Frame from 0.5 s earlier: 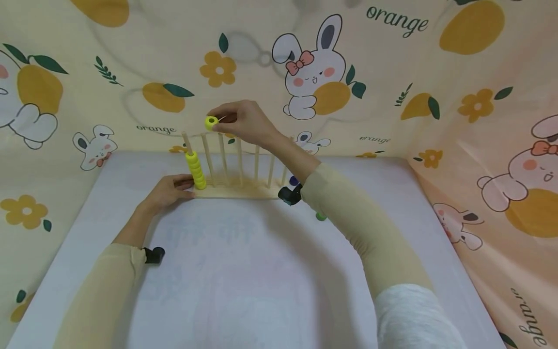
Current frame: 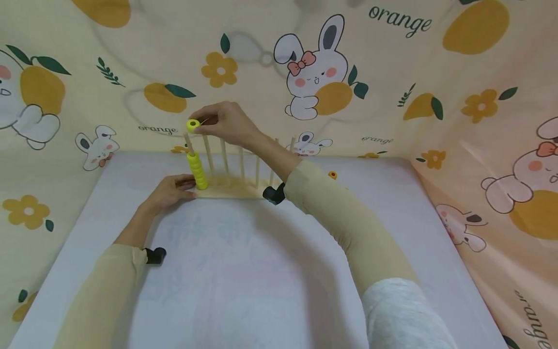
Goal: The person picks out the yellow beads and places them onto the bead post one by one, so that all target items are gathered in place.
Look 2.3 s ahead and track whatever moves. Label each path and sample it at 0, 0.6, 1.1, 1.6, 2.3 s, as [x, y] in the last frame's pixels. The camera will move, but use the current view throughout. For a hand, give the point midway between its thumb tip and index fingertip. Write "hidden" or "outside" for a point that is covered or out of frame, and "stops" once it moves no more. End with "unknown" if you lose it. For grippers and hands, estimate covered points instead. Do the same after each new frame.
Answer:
yellow bead: [193, 125] [184, 129] [185, 135] [191, 152] [191, 152]
right hand: [198, 127] [189, 130] [190, 136] [193, 129] [221, 120]

